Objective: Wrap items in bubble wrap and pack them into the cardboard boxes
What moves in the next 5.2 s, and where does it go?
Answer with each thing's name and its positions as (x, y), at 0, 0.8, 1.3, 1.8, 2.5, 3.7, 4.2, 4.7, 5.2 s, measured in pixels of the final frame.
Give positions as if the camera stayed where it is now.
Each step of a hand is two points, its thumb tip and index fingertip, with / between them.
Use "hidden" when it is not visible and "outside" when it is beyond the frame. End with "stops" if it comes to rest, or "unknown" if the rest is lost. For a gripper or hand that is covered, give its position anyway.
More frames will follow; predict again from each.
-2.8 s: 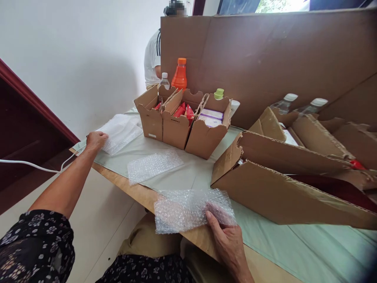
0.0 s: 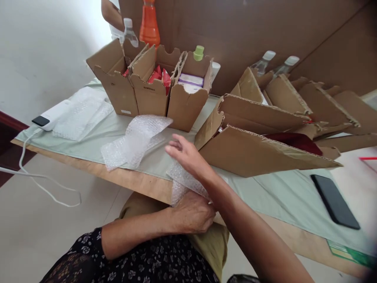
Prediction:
long bubble wrap sheet: hidden (239, 203) (236, 200) (224, 193) (224, 196) (222, 193) (201, 184) (205, 196) (194, 190)
right hand: (162, 148)/(163, 138) (279, 223)/(275, 227) (282, 225)/(282, 222) (230, 207)/(224, 195) (275, 216)/(275, 217) (263, 220)/(277, 204) (238, 200)/(235, 191) (227, 213)/(217, 210) (200, 215)/(198, 207)

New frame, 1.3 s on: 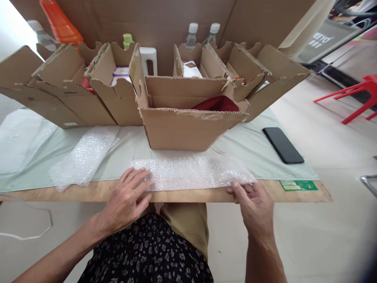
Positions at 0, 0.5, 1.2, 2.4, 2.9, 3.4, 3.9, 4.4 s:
long bubble wrap sheet: (191, 173) (181, 170) (184, 173) (171, 171) (158, 170) (163, 180) (148, 178) (150, 178)
left hand: (144, 188)/(152, 182) (159, 188)/(168, 183) (137, 172)/(136, 166) (153, 192)/(160, 180) (145, 174)/(146, 157) (142, 170)/(145, 157) (143, 204)/(149, 196) (141, 198)/(143, 186)
right hand: (232, 180)/(236, 177) (188, 181)/(183, 172) (230, 174)/(233, 175) (204, 182)/(216, 163) (188, 173)/(186, 165) (184, 188)/(176, 188) (157, 199)/(156, 192) (161, 194)/(155, 191)

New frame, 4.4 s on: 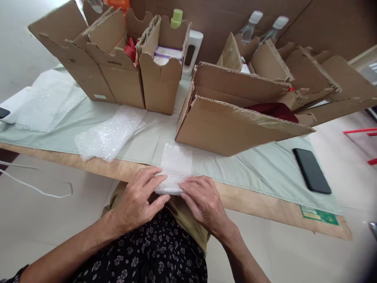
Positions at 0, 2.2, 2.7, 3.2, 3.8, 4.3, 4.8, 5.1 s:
long bubble wrap sheet: (175, 171) (279, 127) (243, 136) (224, 140) (227, 134) (219, 73) stops
cardboard box with red snack pouch: (239, 114) (240, 120) (240, 122) (240, 122) (235, 121) (227, 122) (244, 169) (213, 149)
left hand: (164, 188)/(168, 178) (190, 139)/(202, 132) (192, 139)/(201, 134) (191, 139)/(199, 134) (191, 137)/(200, 122) (200, 127)/(189, 105) (194, 184)/(187, 163) (176, 175)/(167, 152)
right hand: (183, 190)/(178, 185) (290, 114)/(283, 112) (272, 129)/(266, 136) (254, 129)/(225, 125) (258, 121)/(249, 114) (255, 144)/(257, 131) (268, 197)/(266, 205) (260, 161)/(245, 149)

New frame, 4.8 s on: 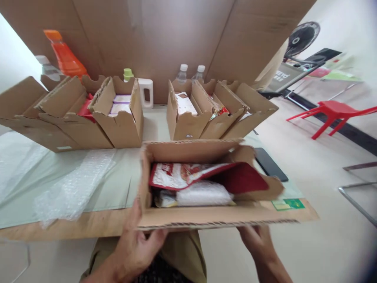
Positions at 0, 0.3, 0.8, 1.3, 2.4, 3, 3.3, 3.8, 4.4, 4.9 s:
cardboard box with red snack pouch: (206, 187) (174, 179) (144, 168) (152, 154) (151, 148) (160, 117) (161, 113) (159, 104) stops
left hand: (162, 220)/(155, 197) (144, 216)/(132, 192) (157, 234)/(132, 204) (166, 231)/(160, 204) (157, 218)/(156, 194) (168, 168)/(168, 147) (159, 161)/(159, 145) (154, 160)/(151, 145) (158, 162)/(160, 145) (154, 183)/(160, 165)
right hand: (229, 210)/(232, 218) (202, 184)/(197, 171) (177, 143)/(177, 125) (178, 145)/(172, 131) (191, 126)/(188, 125) (191, 131)/(187, 123) (190, 146)/(187, 142) (198, 147)/(197, 138) (186, 151)/(182, 148) (132, 126)/(125, 109)

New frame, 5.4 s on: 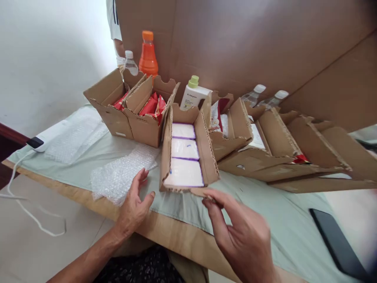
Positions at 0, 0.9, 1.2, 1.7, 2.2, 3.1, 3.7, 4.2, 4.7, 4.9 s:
curled bubble wrap sheet: (124, 173) (124, 173) (123, 174) (141, 168) (184, 209) (193, 212) (194, 214) (195, 213) (198, 214) (199, 217)
cardboard box with purple-white packs: (186, 153) (249, 180) (251, 186) stops
left hand: (151, 190)/(143, 170) (193, 201)/(188, 172) (155, 187)/(160, 176) (132, 193)/(139, 192) (166, 227)/(178, 230) (164, 208)/(167, 197) (169, 211)/(169, 212) (168, 205)/(172, 194) (191, 235)/(196, 213) (190, 238)/(194, 214)
right hand: (210, 201)/(201, 196) (251, 204)/(258, 197) (231, 219)/(243, 207) (207, 240)/(208, 223) (211, 227)/(218, 212) (237, 242)/(230, 231) (232, 229)/(230, 227) (232, 227)/(240, 216) (207, 236)/(213, 218) (245, 266)/(243, 249)

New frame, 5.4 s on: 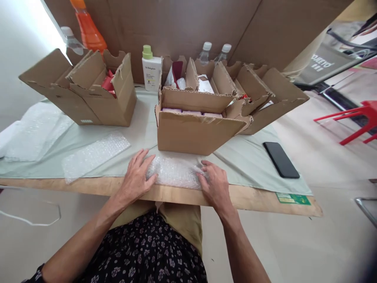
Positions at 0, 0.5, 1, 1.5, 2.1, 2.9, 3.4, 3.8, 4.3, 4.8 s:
curled bubble wrap sheet: (176, 171) (179, 185) (219, 94) (202, 115) (201, 116) (126, 127) stops
cardboard box with purple-white packs: (198, 123) (198, 123) (198, 123) (198, 123) (198, 123) (210, 138) (186, 137) (126, 135) (125, 127) (138, 104)
left hand: (154, 171)/(155, 155) (154, 177)/(159, 175) (166, 86)/(171, 86) (167, 107)/(166, 107) (201, 99)/(180, 115) (170, 154)/(157, 131) (155, 161)/(136, 138) (131, 179)/(94, 161) (144, 188)/(119, 166) (152, 152)/(140, 126)
right hand: (199, 172)/(198, 173) (209, 182)/(211, 173) (266, 91)/(277, 74) (236, 115)/(237, 117) (223, 111)/(226, 120) (234, 155)/(232, 147) (216, 147)/(218, 133) (157, 114)/(161, 102) (151, 114)/(152, 105) (157, 139)/(154, 133)

